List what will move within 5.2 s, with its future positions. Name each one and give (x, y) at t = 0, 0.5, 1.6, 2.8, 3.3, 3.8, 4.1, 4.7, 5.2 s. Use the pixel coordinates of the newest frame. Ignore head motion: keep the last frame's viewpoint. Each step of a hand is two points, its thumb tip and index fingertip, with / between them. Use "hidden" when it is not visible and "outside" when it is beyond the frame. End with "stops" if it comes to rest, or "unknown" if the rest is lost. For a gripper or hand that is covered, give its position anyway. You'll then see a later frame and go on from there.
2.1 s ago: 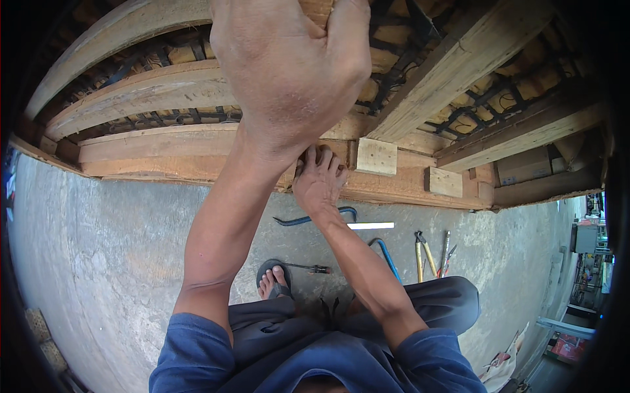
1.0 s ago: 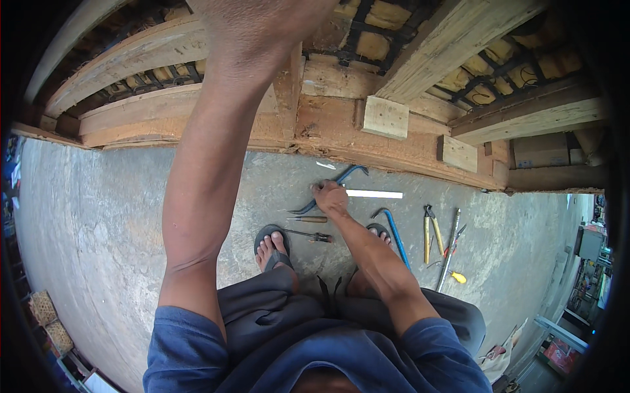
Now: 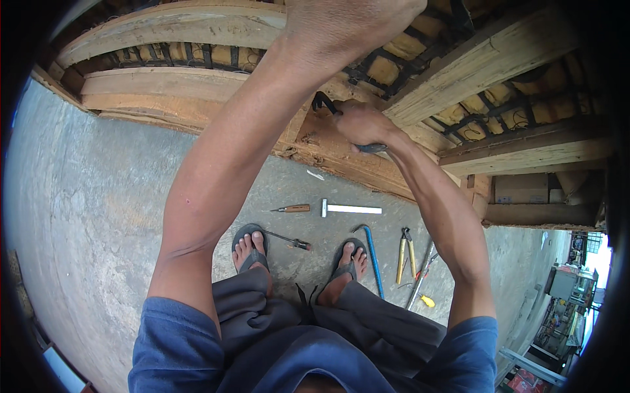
short dark blue crowbar: (344, 123) (351, 125) (375, 128) (373, 103) (372, 118) (357, 112) (351, 111) (348, 112) (347, 88)
silver metal hammer: (349, 208) (349, 208) (349, 208) (351, 210) (400, 148) (348, 82) (348, 86) (347, 84) (388, 151)
right hand: (341, 117)/(344, 123) (343, 121)/(346, 121) (347, 109)/(348, 119) (350, 211)/(349, 204) (401, 179)/(399, 162) (358, 97)/(353, 87) (362, 92)/(357, 84) (366, 97)/(363, 89) (397, 166)/(395, 157)

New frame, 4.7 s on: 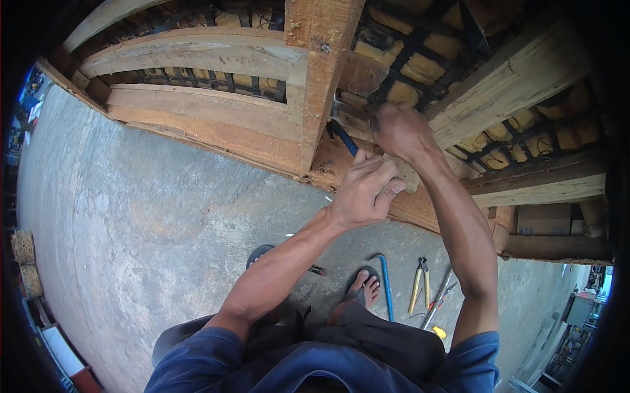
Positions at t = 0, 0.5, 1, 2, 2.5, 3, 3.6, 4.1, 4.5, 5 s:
short dark blue crowbar: (352, 147) (351, 123) (353, 129) (358, 145) (365, 140) (376, 134) (370, 139) (375, 136) (367, 136) (363, 136)
silver metal hammer: (358, 113) (400, 182) (389, 207) (405, 130) (407, 133) (440, 154) (440, 172) (429, 133) (414, 140) (401, 133)
left hand: (405, 183)/(391, 182) (411, 110)/(400, 124) (374, 114)/(365, 129) (343, 174)/(342, 179) (358, 152)/(351, 166) (376, 88)/(367, 115) (361, 117)/(346, 143) (381, 91)/(365, 119) (365, 95)/(349, 124) (368, 92)/(355, 122)
right hand: (379, 125)/(377, 116) (410, 198)/(410, 187) (397, 228)/(397, 219) (377, 128)/(370, 123) (383, 142)/(382, 140) (404, 153)/(400, 148) (405, 166)/(402, 159) (384, 139)/(383, 134) (383, 133)/(381, 129) (375, 127)/(371, 123)

